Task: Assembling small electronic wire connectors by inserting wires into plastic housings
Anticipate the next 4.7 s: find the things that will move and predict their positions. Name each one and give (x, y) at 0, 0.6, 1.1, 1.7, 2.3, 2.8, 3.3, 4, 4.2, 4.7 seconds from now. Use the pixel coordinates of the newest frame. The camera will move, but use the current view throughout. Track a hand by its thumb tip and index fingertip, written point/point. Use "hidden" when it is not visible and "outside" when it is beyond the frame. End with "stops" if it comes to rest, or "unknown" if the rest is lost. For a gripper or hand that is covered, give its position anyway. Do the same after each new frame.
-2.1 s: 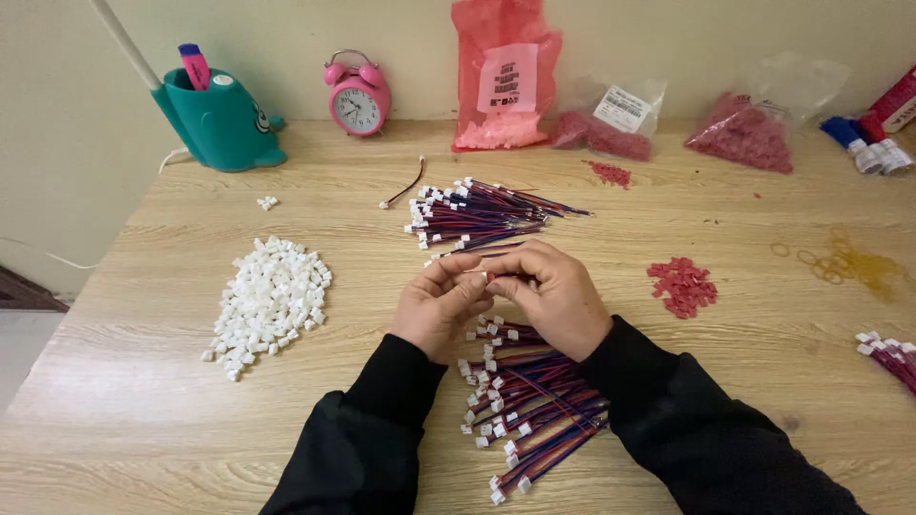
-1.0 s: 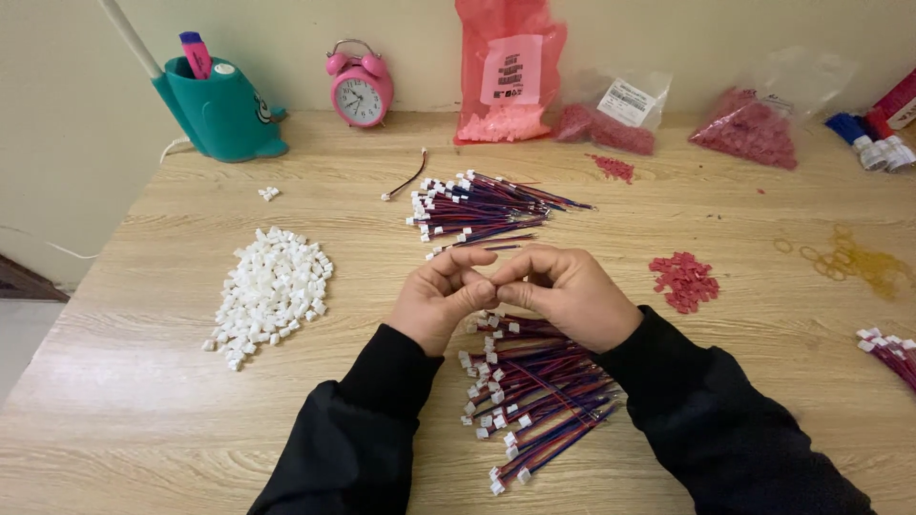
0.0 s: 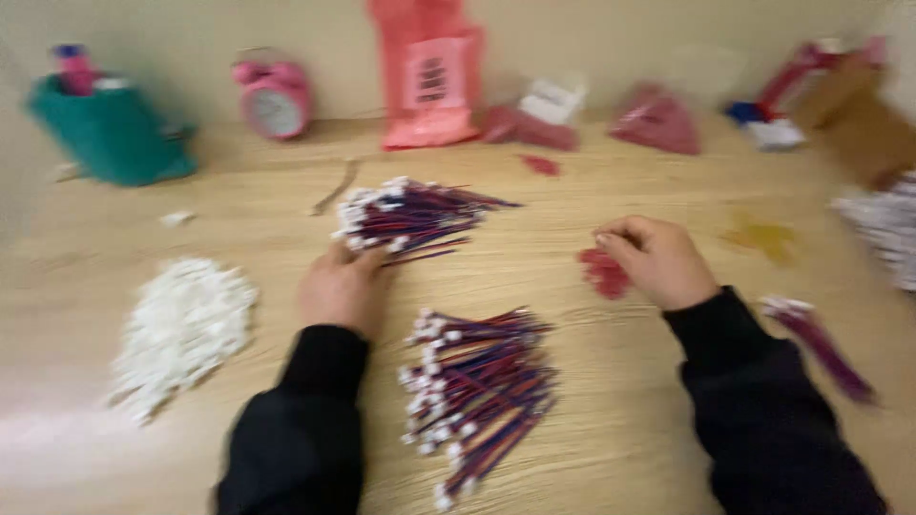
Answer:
red and blue wire with white connector: hidden (383, 253) (391, 259) (372, 266) (394, 260) (401, 258) (411, 243) (427, 266) stops
small red plastic clip: hidden hidden hidden hidden hidden hidden (462, 230) (437, 265) stops
left hand: (391, 271)/(385, 251) (377, 269)/(371, 255) (359, 274)/(366, 258) (353, 273)/(353, 259) (368, 287)/(358, 272) (371, 283)/(367, 280) (372, 263)/(365, 259) (414, 269)/(416, 259) stops
right hand: (601, 236)/(599, 230) (630, 256)/(625, 250) (639, 247)/(637, 250) (663, 236)/(664, 230) (519, 212)/(522, 216) (521, 205)/(534, 209) (473, 241)/(464, 230) (439, 275)/(438, 260) stops

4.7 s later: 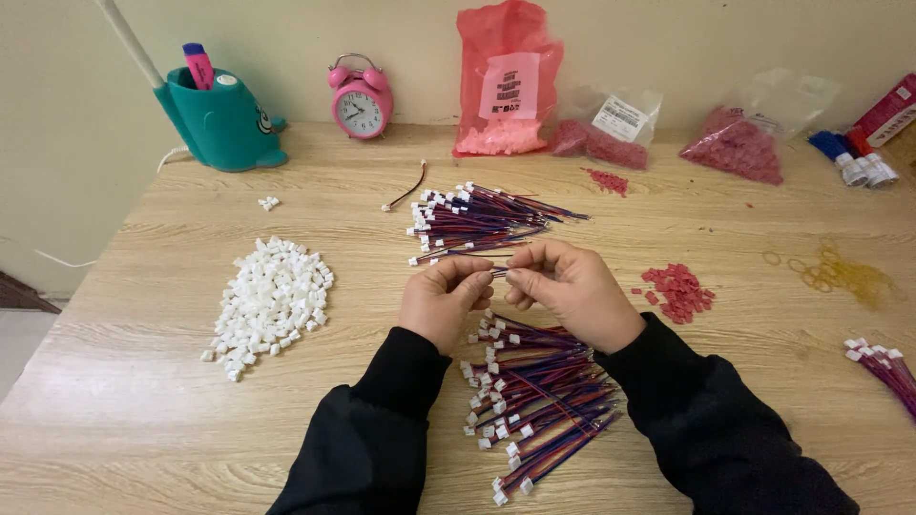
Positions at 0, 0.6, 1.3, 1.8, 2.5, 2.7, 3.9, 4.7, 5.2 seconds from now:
red and blue wire with white connector: (499, 272) (501, 272) (500, 280) (513, 283) (510, 288) (508, 288) hidden hidden hidden
red and blue wire with white connector: (494, 256) (494, 256) (494, 256) (494, 256) (494, 256) (494, 256) (476, 265) (478, 273) (488, 262)
small red plastic clip: (510, 270) (510, 271) (511, 272) (498, 282) (495, 287) (494, 287) hidden hidden hidden
left hand: (487, 275)/(487, 264) (485, 274)/(484, 266) (487, 278)/(486, 268) (488, 281)/(484, 264) (488, 284)/(483, 258) (488, 285)/(482, 256) (437, 271)/(434, 254) (438, 285)/(436, 276) (472, 279)/(470, 264)
right hand: (511, 275)/(508, 260) (518, 267)/(509, 262) (509, 283)/(506, 262) (503, 289)/(497, 276) (496, 292)/(491, 277) (495, 293)/(489, 277) (516, 293)/(510, 296) (637, 302)/(640, 289) (614, 267)/(605, 265)

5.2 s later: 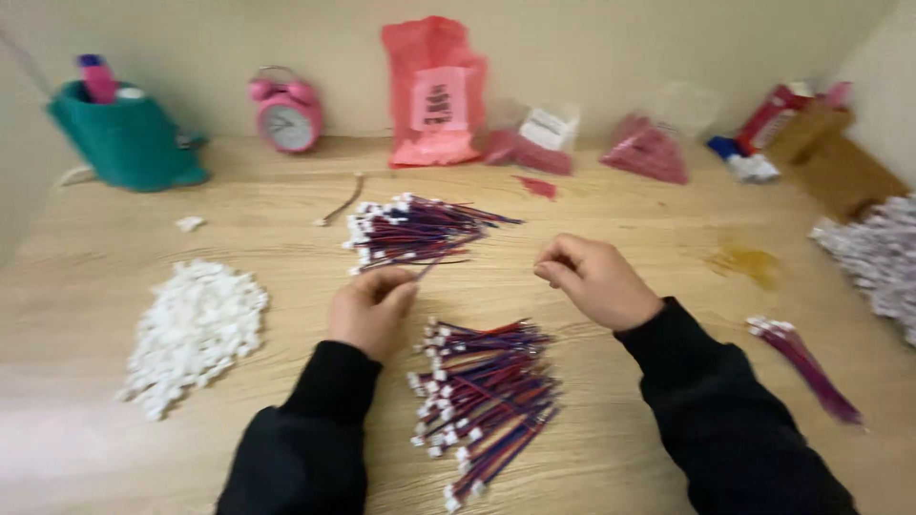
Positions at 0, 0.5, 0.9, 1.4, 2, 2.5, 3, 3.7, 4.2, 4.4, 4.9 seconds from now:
red and blue wire with white connector: (426, 270) (436, 280) (443, 284) (444, 289) (439, 301) hidden hidden hidden hidden hidden hidden
red and blue wire with white connector: hidden hidden hidden hidden hidden hidden (381, 264) (406, 247) (463, 261) (458, 259) (447, 259)
left hand: (412, 289)/(409, 274) (429, 285)/(427, 274) (425, 288)/(422, 269) (426, 294)/(421, 269) (438, 308)/(435, 275) (358, 275)/(349, 257) (353, 275)/(346, 270) (378, 260)/(375, 254) (425, 280)/(423, 268) stops
right hand: (544, 266)/(536, 265) (438, 292)/(428, 278) (430, 288)/(427, 278) (428, 295)/(423, 285) (433, 309)/(431, 300) (469, 268)/(461, 264) (590, 273)/(590, 268) (574, 282)/(575, 280) (553, 263)/(554, 259) (511, 259)/(510, 253) (441, 285)/(433, 274)

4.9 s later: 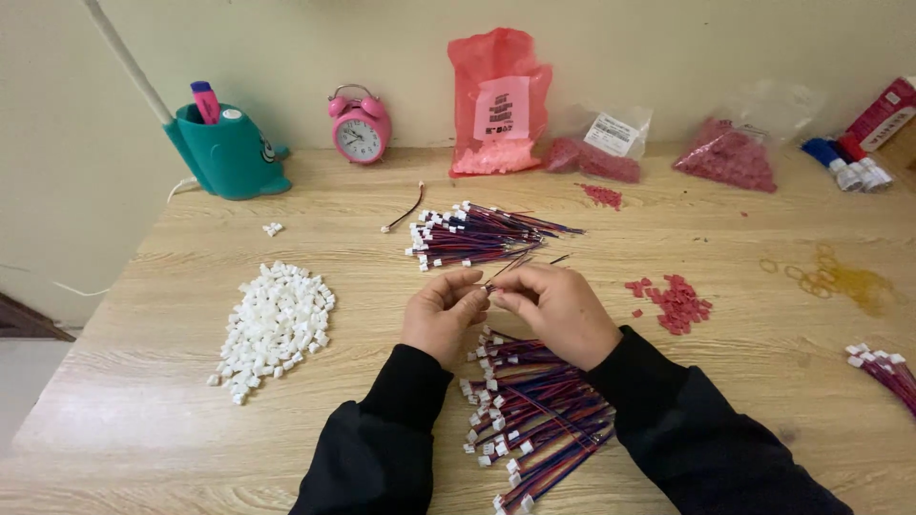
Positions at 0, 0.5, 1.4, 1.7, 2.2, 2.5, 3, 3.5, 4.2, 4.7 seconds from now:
left hand: (484, 293)/(479, 274) (490, 298)/(484, 274) (501, 305)/(502, 279) (501, 308)/(499, 273) (504, 307)/(503, 277) (504, 306)/(507, 275) (493, 296)/(488, 266) (491, 295)/(484, 270) (484, 292)/(481, 277) (488, 299)/(480, 276)
right hand: (497, 298)/(489, 286) (492, 304)/(488, 299) (500, 315)/(494, 305) (503, 312)/(495, 301) (504, 308)/(498, 296) (499, 310)/(496, 300) (504, 299)/(497, 287) (499, 292)/(493, 285) (498, 298)/(494, 283) (501, 303)/(494, 292)

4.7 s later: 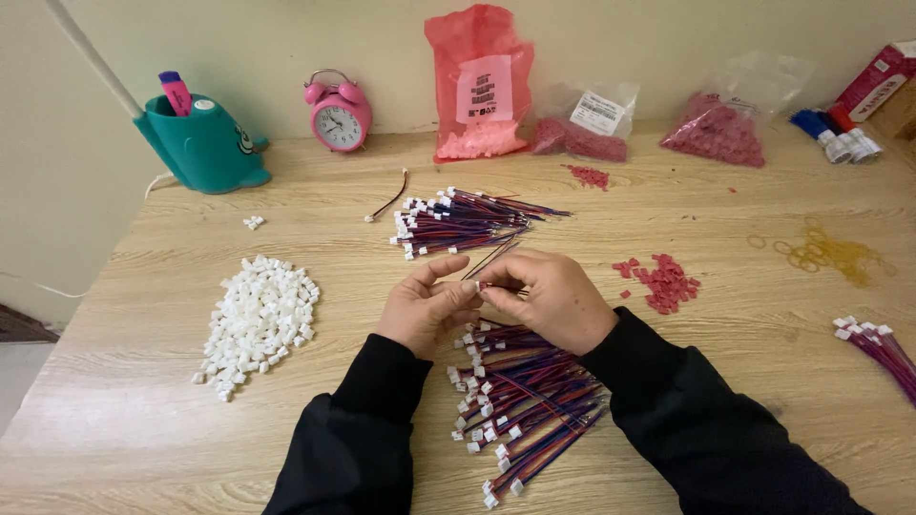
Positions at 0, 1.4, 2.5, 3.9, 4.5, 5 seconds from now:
red and blue wire with white connector: (484, 259) (484, 259) (486, 263) (488, 277) (479, 280) (473, 282)
small red plastic clip: hidden hidden hidden (617, 268) (500, 271) hidden
left hand: (473, 288)/(465, 264) (467, 291)/(460, 260) (461, 289)/(454, 279) (455, 290)/(454, 280) (461, 286)/(461, 275) (463, 286)/(460, 276)
right hand: (484, 292)/(477, 280) (481, 293)/(473, 289) (620, 250)/(620, 242) (612, 299)/(618, 295) (503, 277)/(501, 264) (492, 275)/(493, 265)

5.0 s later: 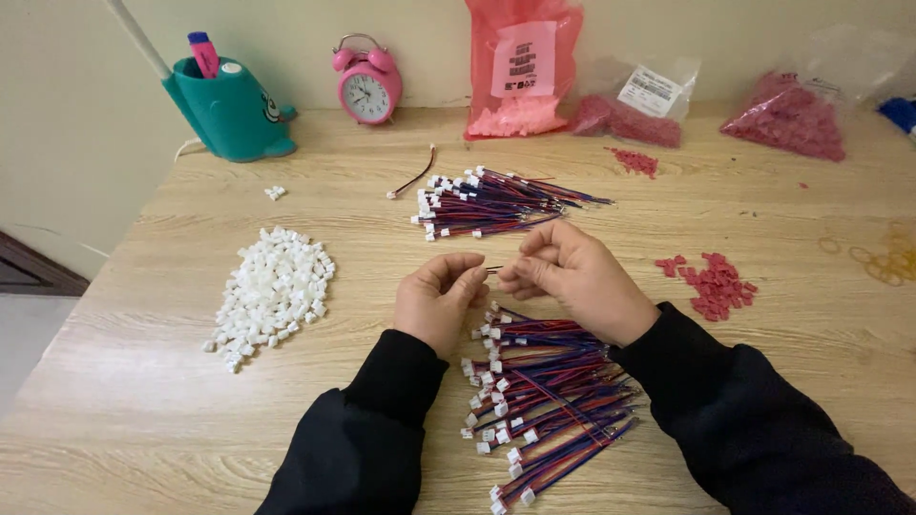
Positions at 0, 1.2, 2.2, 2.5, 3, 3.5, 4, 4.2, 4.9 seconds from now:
red and blue wire with white connector: (494, 269) (502, 272) (520, 276) (520, 277) (520, 277) (504, 295) (510, 295) (540, 308) hidden
small red plastic clip: hidden (495, 272) (500, 274) (500, 276) (498, 275) (500, 293) hidden hidden hidden
left hand: (484, 272)/(482, 261) (485, 271)/(484, 255) (488, 276)/(484, 248) (492, 278)/(487, 246) (489, 277)/(482, 240) (496, 292)/(490, 245) (504, 291)/(499, 239) (434, 249)/(431, 225) (441, 231)/(440, 222)
right hand: (515, 262)/(517, 251) (505, 282)/(498, 266) (500, 282)/(502, 272) (500, 284)/(498, 275) (501, 276)/(492, 265) (496, 293)/(491, 288) (498, 290)/(499, 282) (536, 262)/(526, 266) (673, 274)/(676, 262)

